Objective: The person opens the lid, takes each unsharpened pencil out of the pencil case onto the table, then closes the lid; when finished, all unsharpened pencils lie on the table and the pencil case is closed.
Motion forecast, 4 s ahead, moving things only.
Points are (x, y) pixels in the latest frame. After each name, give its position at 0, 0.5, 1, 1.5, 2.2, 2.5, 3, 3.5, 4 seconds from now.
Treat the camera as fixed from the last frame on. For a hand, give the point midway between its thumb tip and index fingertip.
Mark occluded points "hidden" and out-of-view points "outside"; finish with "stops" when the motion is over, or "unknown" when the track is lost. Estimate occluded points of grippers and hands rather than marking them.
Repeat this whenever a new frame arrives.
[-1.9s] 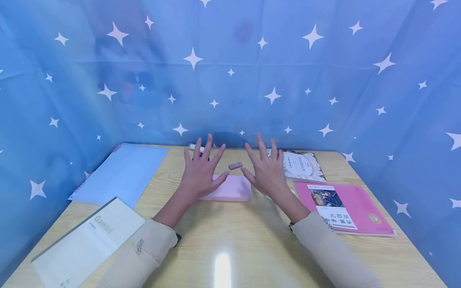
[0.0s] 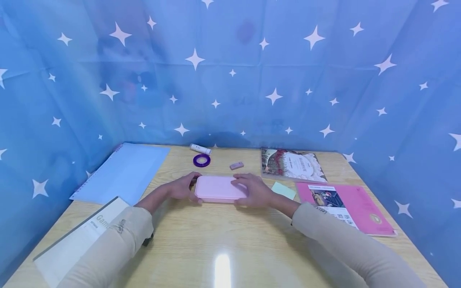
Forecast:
right hand: (239, 193) (236, 192) (237, 191) (236, 191) (236, 192) (235, 191) (237, 189) (237, 192) (243, 176)

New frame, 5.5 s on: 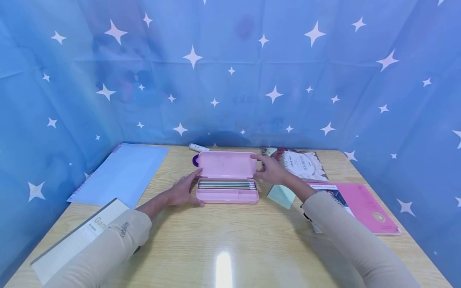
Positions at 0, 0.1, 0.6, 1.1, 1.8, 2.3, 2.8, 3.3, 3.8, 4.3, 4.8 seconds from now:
teal pencil: hidden hidden hidden hidden hidden hidden (225, 185) (226, 185) (230, 184) (240, 209) (237, 215)
right hand: (257, 165) (259, 166) (253, 177) (247, 180) (246, 185) (245, 185) (246, 186) (247, 184) (254, 182) (263, 206) (259, 215)

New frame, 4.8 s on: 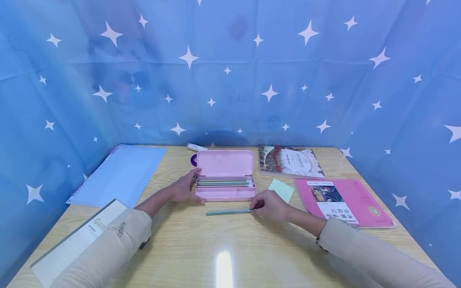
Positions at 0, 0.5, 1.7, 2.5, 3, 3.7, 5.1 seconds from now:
teal pencil: (236, 212) (235, 211) (235, 211) (235, 211) (233, 205) (232, 202) (233, 201)
teal-green pencil: hidden hidden (226, 181) (239, 211) (239, 212) (233, 205) (233, 204)
right hand: (257, 212) (255, 199) (243, 183) (261, 211) (259, 212) (255, 207) (246, 187)

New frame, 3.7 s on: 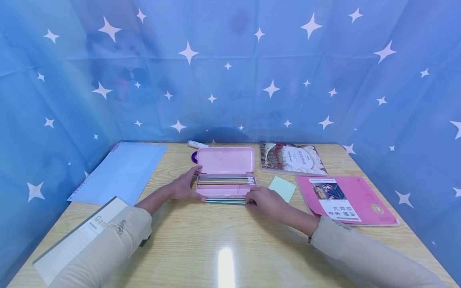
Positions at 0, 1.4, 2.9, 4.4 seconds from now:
right hand: (256, 205) (247, 185) (253, 199) (249, 184)

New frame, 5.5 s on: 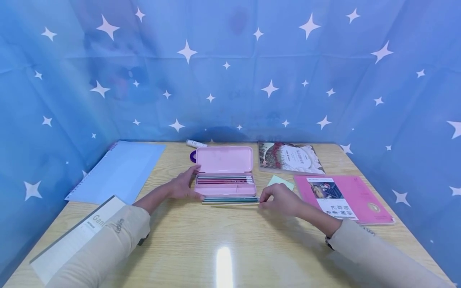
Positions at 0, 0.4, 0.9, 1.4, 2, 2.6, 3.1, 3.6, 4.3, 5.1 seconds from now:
red pencil: hidden hidden hidden (224, 182) (224, 182) (224, 180) (231, 193) (238, 206) stops
right hand: (265, 206) (263, 206) (263, 206) (249, 185) (242, 185) (243, 182) (253, 192) (263, 206) (257, 207) (252, 192)

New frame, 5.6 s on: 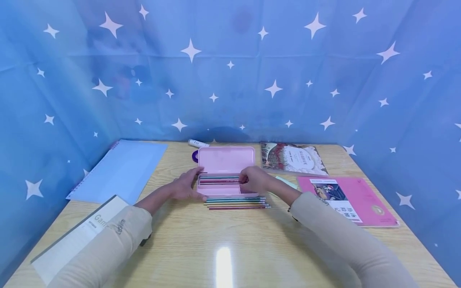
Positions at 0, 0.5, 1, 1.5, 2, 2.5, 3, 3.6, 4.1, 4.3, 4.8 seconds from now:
blue pencil: (227, 178) (227, 178) (231, 178) (242, 199) (242, 210) (241, 211) (239, 211) stops
right hand: (246, 186) (245, 185) (248, 180) (263, 201) (265, 211) (267, 209) (273, 209) (271, 207) (269, 208) (271, 205) (263, 191)

